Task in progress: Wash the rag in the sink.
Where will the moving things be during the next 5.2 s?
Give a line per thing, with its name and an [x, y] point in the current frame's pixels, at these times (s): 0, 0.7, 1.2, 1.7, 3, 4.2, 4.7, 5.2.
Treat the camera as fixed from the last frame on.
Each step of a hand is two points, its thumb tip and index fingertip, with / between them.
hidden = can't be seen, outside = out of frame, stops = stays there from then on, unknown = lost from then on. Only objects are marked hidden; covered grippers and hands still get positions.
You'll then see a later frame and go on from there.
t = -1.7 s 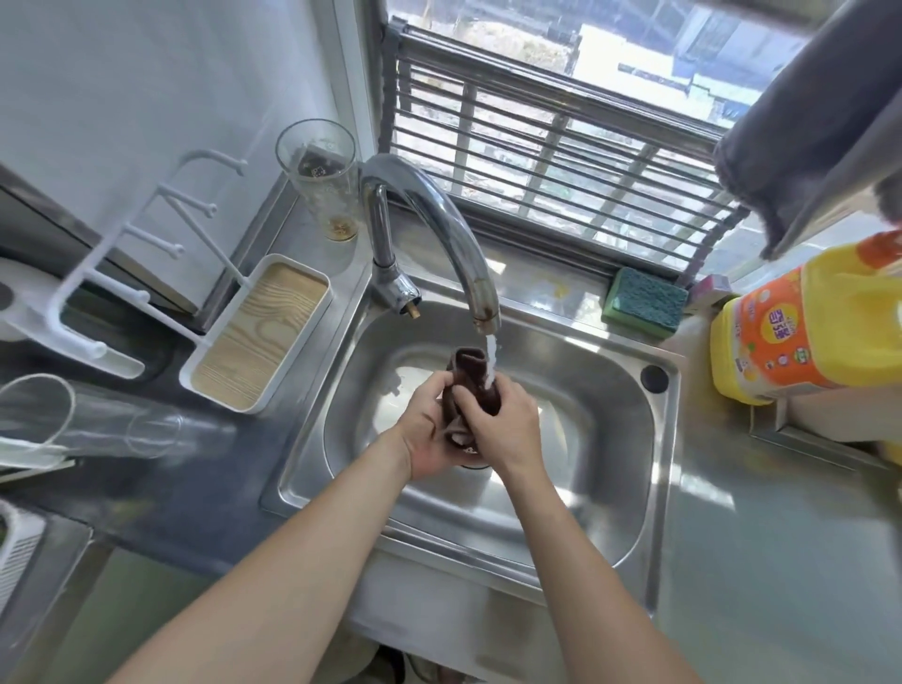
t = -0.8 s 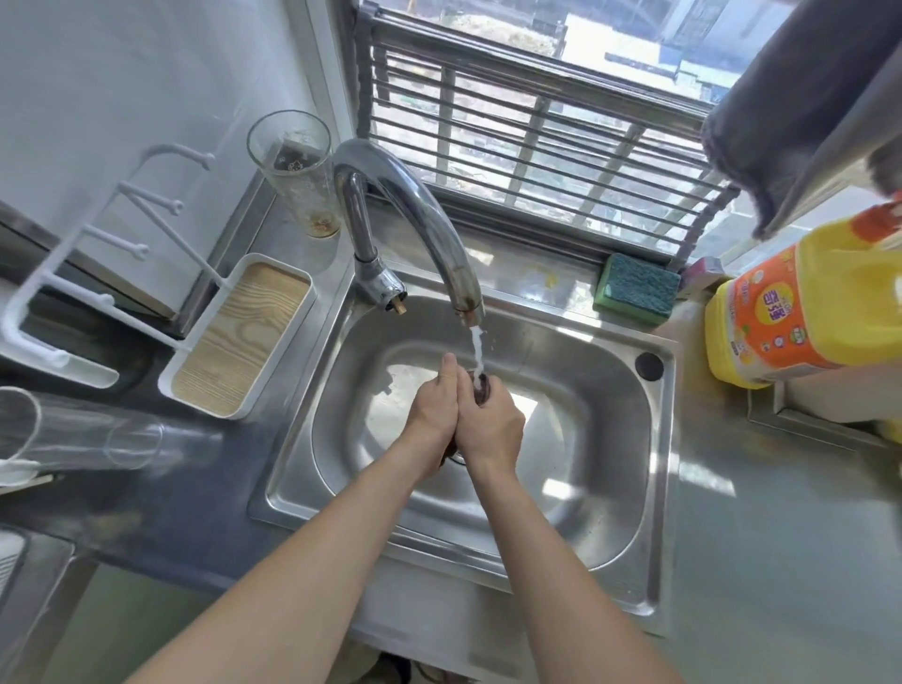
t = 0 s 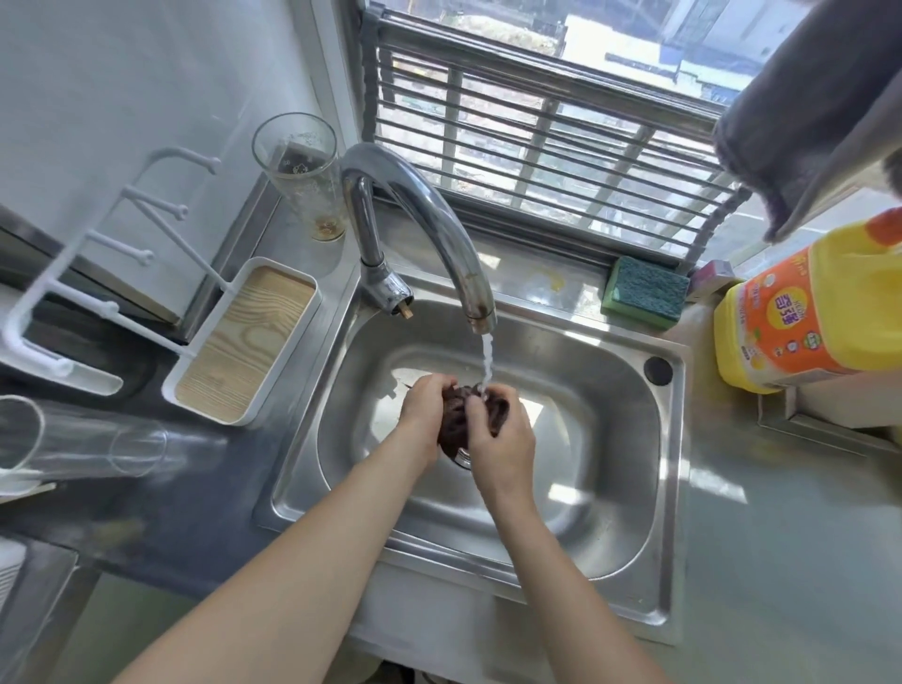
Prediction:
dark brown rag: [465, 419] [454, 391] [444, 395] [482, 396] [480, 410] [464, 414] [470, 425] [477, 428]
left hand: [457, 387]/[465, 386] [459, 359]/[454, 371] [446, 362]/[458, 388] [480, 379]/[485, 403] [458, 377]/[458, 391] [471, 384]/[479, 398] [467, 402]/[455, 406] [483, 400]/[482, 418]
right hand: [472, 402]/[474, 400] [460, 386]/[465, 404] [454, 390]/[455, 414] [504, 366]/[489, 385] [500, 393]/[495, 399] [481, 390]/[460, 404] [484, 384]/[486, 404] [512, 388]/[492, 401]

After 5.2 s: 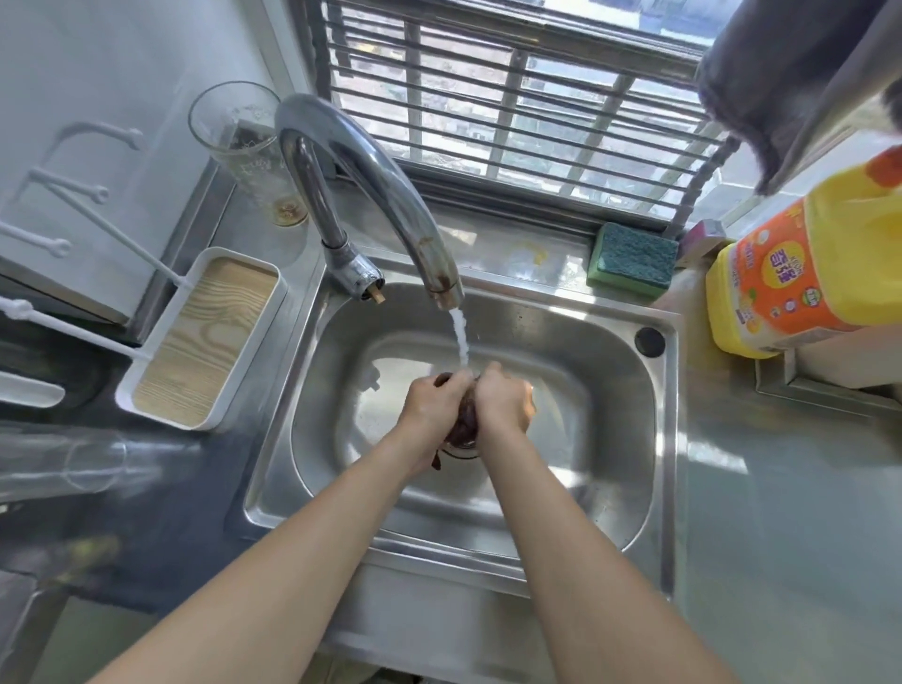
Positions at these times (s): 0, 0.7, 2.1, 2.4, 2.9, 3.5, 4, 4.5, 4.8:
dark brown rag: [462, 415] [453, 421] [459, 425] [447, 420] [452, 415] [441, 396] [457, 418] [470, 412] [443, 406]
left hand: [467, 385]/[467, 405] [459, 378]/[465, 405] [472, 387]/[482, 408] [437, 369]/[447, 389] [445, 401]/[438, 382] [442, 379]/[443, 388] [464, 375]/[469, 397] [465, 385]/[483, 419] [448, 370]/[446, 378]
right hand: [498, 371]/[478, 385] [482, 359]/[465, 388] [460, 366]/[467, 376] [475, 369]/[460, 395] [471, 392]/[457, 401] [451, 388]/[443, 395] [488, 369]/[464, 383] [499, 348]/[485, 375] [467, 391]/[463, 403]

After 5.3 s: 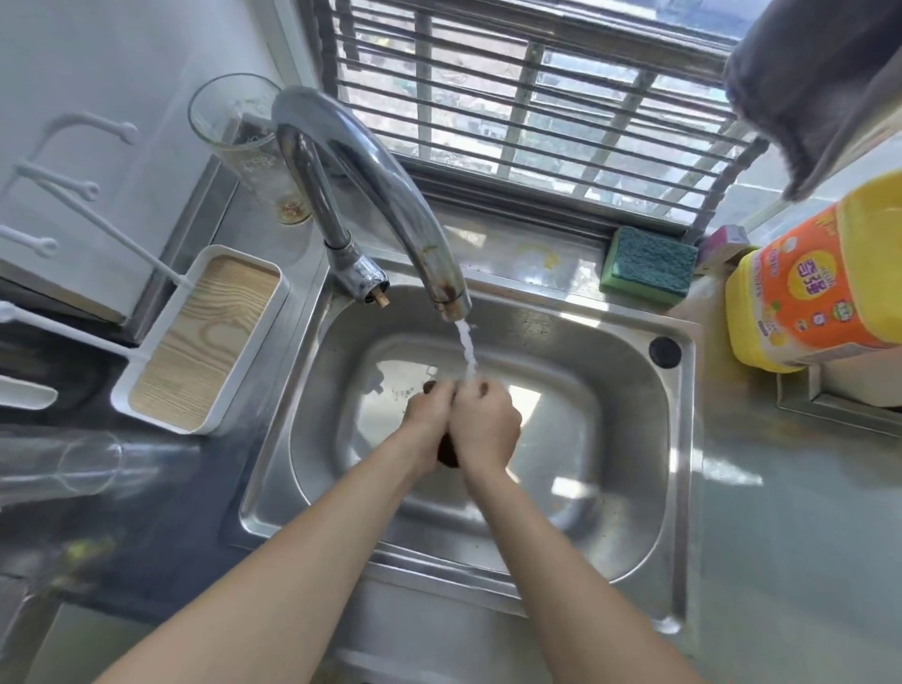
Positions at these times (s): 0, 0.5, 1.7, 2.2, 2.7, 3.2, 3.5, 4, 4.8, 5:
dark brown rag: [447, 427] [463, 418] [470, 428] [470, 424] [455, 410] [464, 421] [440, 424] [453, 416] [433, 414] [475, 419]
left hand: [452, 386]/[464, 403] [443, 403]/[465, 416] [455, 405]/[465, 422] [463, 413]/[457, 391] [458, 381]/[461, 401] [475, 382]/[477, 403] [459, 378]/[466, 400] [452, 372]/[463, 396] [457, 387]/[455, 396] [483, 394]/[487, 411]
right hand: [477, 380]/[461, 401] [510, 371]/[509, 395] [506, 375]/[495, 400] [486, 398]/[488, 404] [462, 403]/[454, 413] [487, 373]/[467, 392] [462, 377]/[451, 397] [464, 409]/[460, 409] [451, 386]/[437, 411] [501, 364]/[497, 384]

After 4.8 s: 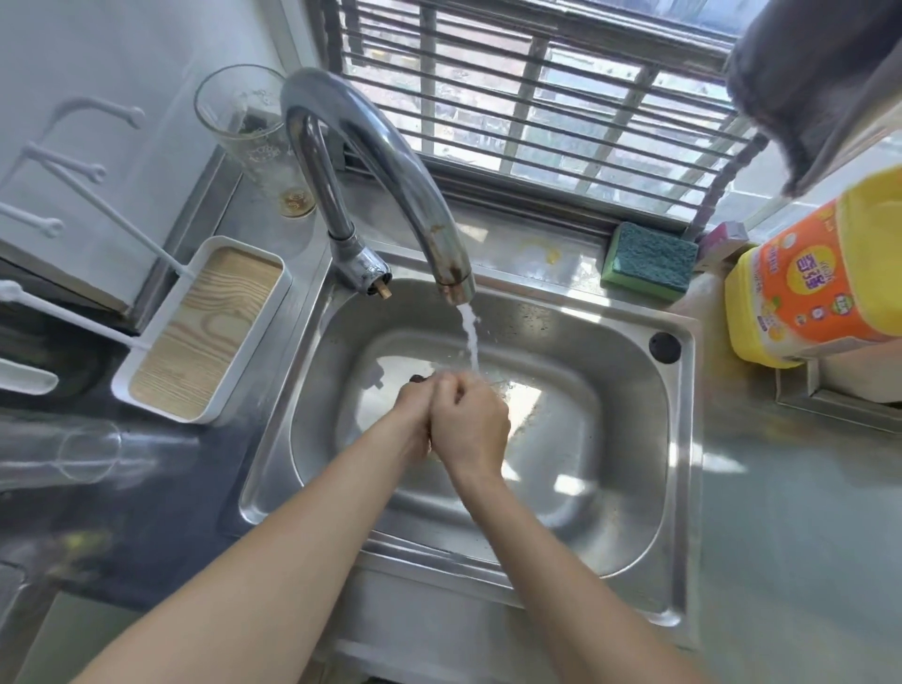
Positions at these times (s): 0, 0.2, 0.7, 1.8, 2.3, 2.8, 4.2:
dark brown rag: [434, 406] [476, 412] [470, 420] [455, 403] [452, 408] [465, 389] [465, 418]
left hand: [458, 381]/[456, 389] [484, 388]/[489, 404] [458, 369]/[491, 397] [449, 385]/[451, 401] [450, 375]/[480, 385] [416, 373]/[424, 377] [448, 406]/[469, 421]
right hand: [453, 378]/[439, 403] [503, 358]/[498, 378] [472, 377]/[478, 396] [451, 384]/[441, 415] [455, 375]/[450, 376] [528, 378]/[516, 380] [495, 378]/[484, 371]

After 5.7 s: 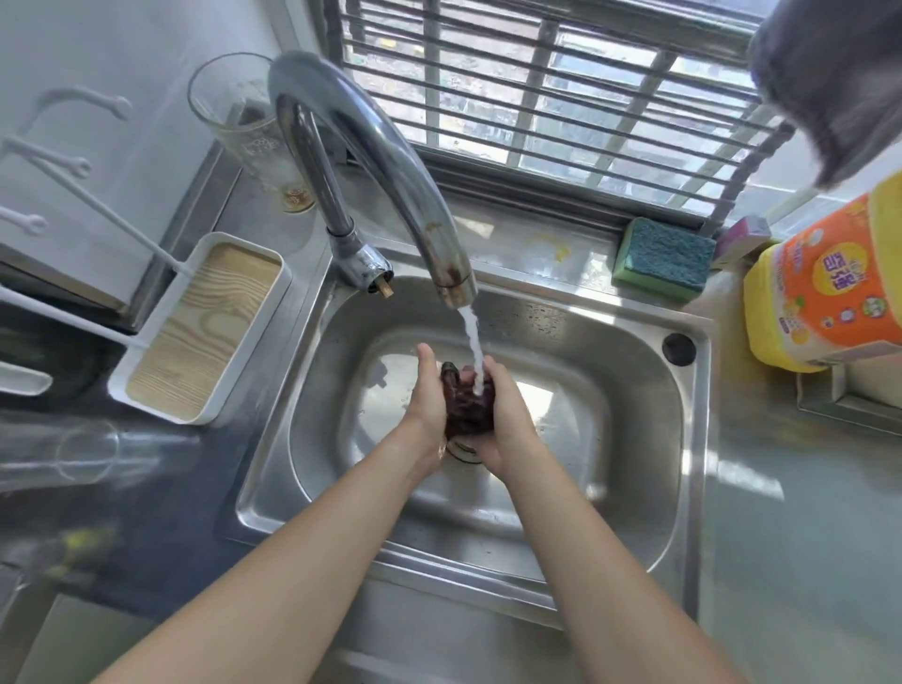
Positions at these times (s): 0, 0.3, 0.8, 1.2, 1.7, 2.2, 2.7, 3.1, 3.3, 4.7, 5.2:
dark brown rag: [467, 402] [460, 412] [443, 402] [463, 405] [468, 384] [449, 391] [457, 404] [450, 405] [455, 411] [472, 449] [470, 458]
left hand: [433, 342]/[491, 382] [430, 318]/[435, 324] [365, 248]/[407, 280] [362, 251]/[405, 282] [491, 449]/[484, 366] [453, 407]/[451, 387] [479, 436]/[471, 374] [476, 443]/[465, 440] [443, 448]/[439, 433] [477, 485]/[474, 485] [454, 473]/[452, 467]
right hand: [476, 366]/[456, 380] [459, 383]/[445, 392] [451, 363]/[447, 366] [471, 375]/[476, 365] [458, 374]/[449, 354] [519, 396]/[492, 368] [472, 399]/[467, 366] [477, 386]/[480, 359] [494, 421]/[483, 402] [485, 443]/[488, 442] [460, 495]/[478, 465]

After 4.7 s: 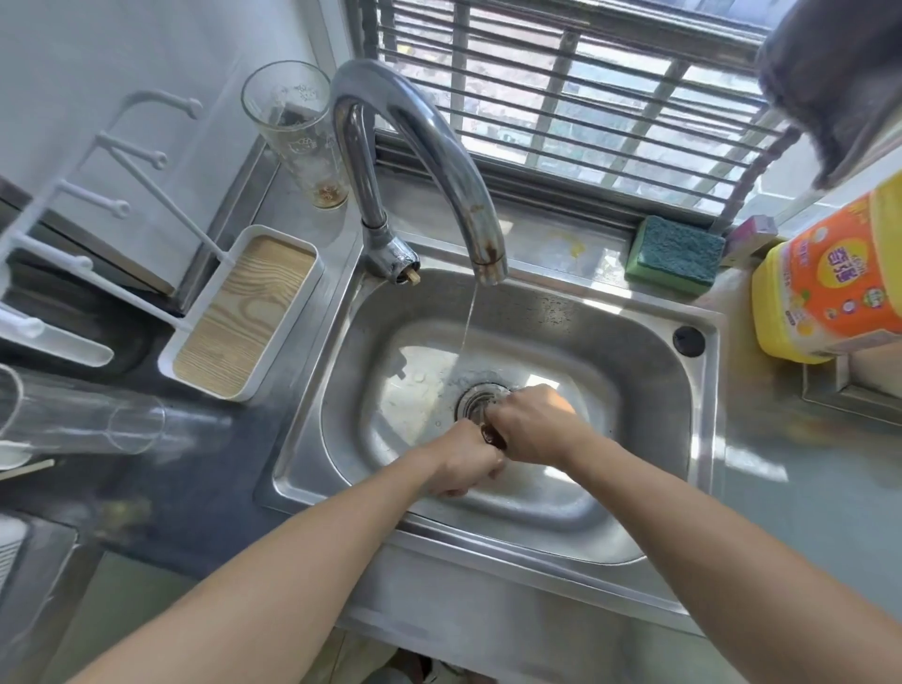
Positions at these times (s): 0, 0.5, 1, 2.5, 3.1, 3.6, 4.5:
dark brown rag: [490, 433] [488, 442] [504, 448] [484, 412] [476, 415] [494, 425] [486, 423]
left hand: [495, 466]/[493, 465] [473, 456]/[470, 450] [476, 410]/[484, 414] [466, 422]/[466, 407] [461, 401]/[452, 396] [497, 441]/[482, 444] [499, 445]/[486, 443]
right hand: [503, 428]/[505, 428] [479, 476]/[495, 449] [479, 463]/[476, 478] [468, 436]/[481, 421] [458, 456]/[483, 441] [507, 422]/[513, 422] [491, 442]/[500, 411]

